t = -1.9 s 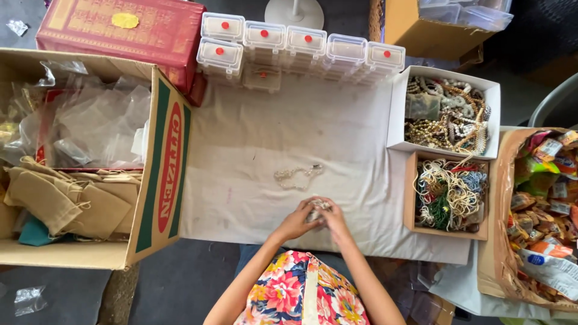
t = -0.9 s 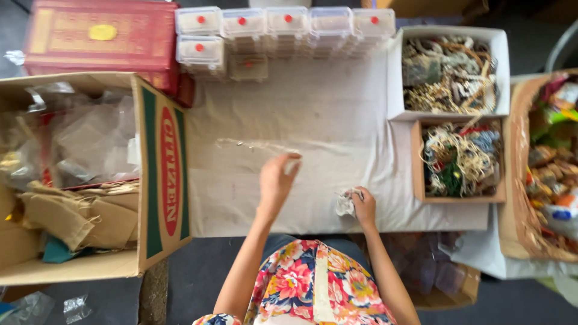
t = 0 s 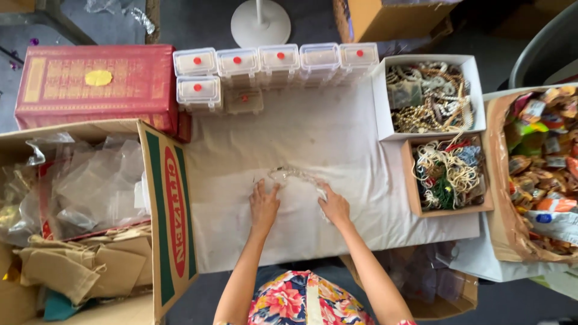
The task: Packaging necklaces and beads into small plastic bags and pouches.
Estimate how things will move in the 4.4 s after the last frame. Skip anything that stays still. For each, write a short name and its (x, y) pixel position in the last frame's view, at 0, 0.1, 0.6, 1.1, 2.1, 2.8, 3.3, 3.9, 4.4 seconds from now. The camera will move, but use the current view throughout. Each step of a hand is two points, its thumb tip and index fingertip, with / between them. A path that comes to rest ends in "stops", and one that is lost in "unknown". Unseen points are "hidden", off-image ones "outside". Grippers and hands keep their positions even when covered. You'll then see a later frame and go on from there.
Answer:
small crumpled white cloth: (322, 200) (328, 203) (310, 213) (342, 208) (345, 207) (343, 206) (345, 206) (350, 194) (321, 196)
clear bead necklace: (296, 175) (296, 176) (308, 193) (299, 200) (303, 200) (297, 198) (298, 198) (300, 197) (290, 191)
left hand: (279, 201)/(277, 184) (274, 206)/(273, 194) (287, 201)/(289, 197) (270, 200)/(268, 195) (269, 198)/(265, 197) (271, 197)/(268, 194) stops
right hand: (318, 198)/(320, 180) (325, 203)/(325, 187) (311, 217)/(309, 200) (338, 207)/(338, 196) (336, 194)/(336, 189) (336, 191)/(344, 190) (336, 193)/(340, 190) (344, 190)/(354, 187) (319, 198)/(320, 185)

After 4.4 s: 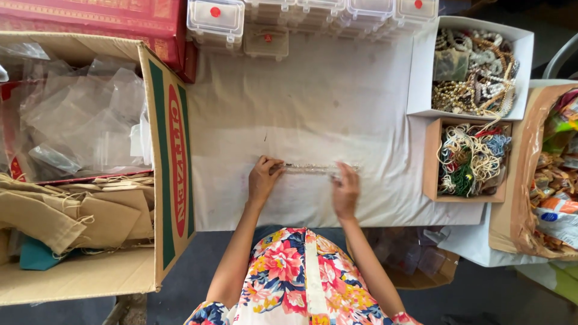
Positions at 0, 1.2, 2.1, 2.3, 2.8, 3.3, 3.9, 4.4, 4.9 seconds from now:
small crumpled white cloth: (336, 174) (373, 176) (361, 169) (347, 169) (358, 181) (349, 165) (362, 175) (368, 163) (363, 169)
clear bead necklace: (314, 169) (322, 170) (324, 164) (316, 168) (325, 170) (319, 169) (324, 168) stops
right hand: (333, 176)/(339, 162) (376, 175)/(376, 168) (363, 170)/(364, 157) (346, 169)/(347, 156) (363, 181)/(358, 166) (347, 178)/(343, 159) (361, 174)/(362, 165) (362, 163)/(373, 151) (370, 173)/(366, 156)

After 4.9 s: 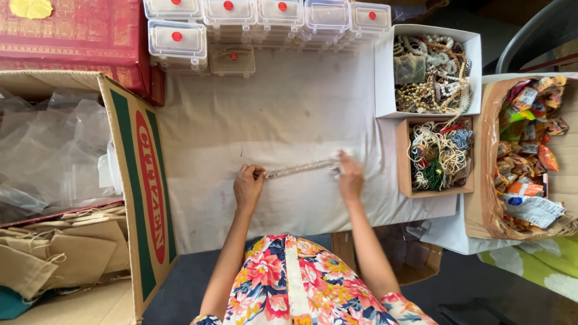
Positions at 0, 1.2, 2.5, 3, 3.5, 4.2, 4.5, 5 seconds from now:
small crumpled white cloth: (340, 165) (337, 167) (329, 166) (341, 161) (342, 158) (273, 173) (340, 162) (340, 161)
right hand: (346, 168)/(340, 152) (328, 163)/(336, 154) (331, 169)/(331, 155) (338, 163)/(337, 153) (346, 162)/(342, 151) (283, 180)/(272, 168) (347, 169)/(341, 153) (336, 171)/(334, 158)

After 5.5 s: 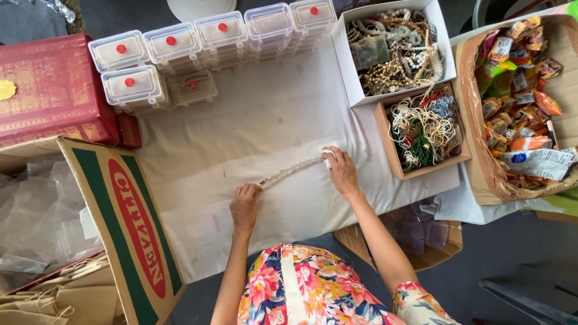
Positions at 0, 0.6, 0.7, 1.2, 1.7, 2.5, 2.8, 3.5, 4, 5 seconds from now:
small crumpled white cloth: (328, 156) (276, 181) (304, 167) (264, 184) (343, 152) (331, 161) (323, 162) (333, 159) (264, 188) (314, 164)
right hand: (335, 164)/(325, 155) (284, 189)/(273, 177) (311, 171)/(301, 160) (282, 188)/(270, 172) (344, 158)/(341, 144) (338, 169)/(329, 152) (324, 166)/(321, 155) (332, 161)/(331, 151) (278, 192)/(260, 181) (324, 165)/(310, 156)

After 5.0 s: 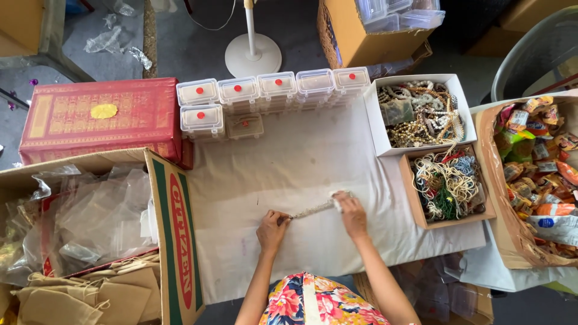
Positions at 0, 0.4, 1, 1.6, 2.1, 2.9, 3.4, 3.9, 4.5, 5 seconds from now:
small crumpled white cloth: (339, 201) (297, 213) (354, 197) (354, 189) (291, 217) (324, 197) (217, 182) (202, 175) stops
clear bead necklace: (313, 210) (331, 203) (320, 211) (316, 208) (326, 208) (308, 213) (334, 204) (336, 210) (316, 206) (313, 184)
left hand: (289, 220)/(287, 218) (288, 219)/(286, 217) (287, 220)/(285, 217) (286, 218)/(285, 214) (287, 221)/(286, 213) (291, 220)/(285, 213) (233, 190)/(224, 190) (294, 223)/(296, 216) (312, 197)/(309, 198) (299, 172)/(302, 175)
right hand: (347, 205)/(335, 195) (306, 216)/(297, 203) (355, 203)/(353, 185) (355, 199)/(351, 192) (301, 225)/(292, 210) (326, 211)/(323, 197) (306, 215)/(306, 195) (309, 217)/(308, 215) (317, 202)/(314, 207) (324, 182)/(315, 196)

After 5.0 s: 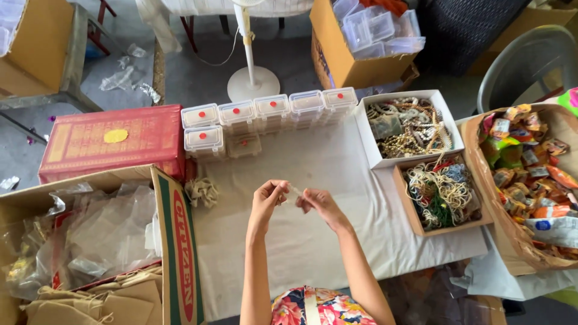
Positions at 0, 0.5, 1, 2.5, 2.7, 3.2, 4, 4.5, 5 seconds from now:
clear bead necklace: (295, 190) (309, 190) (286, 194) (280, 190) (274, 188) (289, 200) (268, 182) (283, 195) (288, 200)
left hand: (284, 183)/(288, 186) (290, 204)/(294, 207) (281, 188)/(290, 186) (282, 189)/(283, 192) (276, 186)/(276, 174) (287, 201)/(287, 208) (260, 184)/(263, 176) (289, 205)/(287, 198) (291, 206)/(285, 210)
right hand: (308, 191)/(301, 206) (333, 174)/(327, 181) (289, 201)/(290, 200) (283, 210)/(281, 205) (281, 203)/(284, 196) (292, 190)/(289, 183) (280, 201)/(278, 192) (287, 192)/(285, 185) (293, 189)/(279, 196)

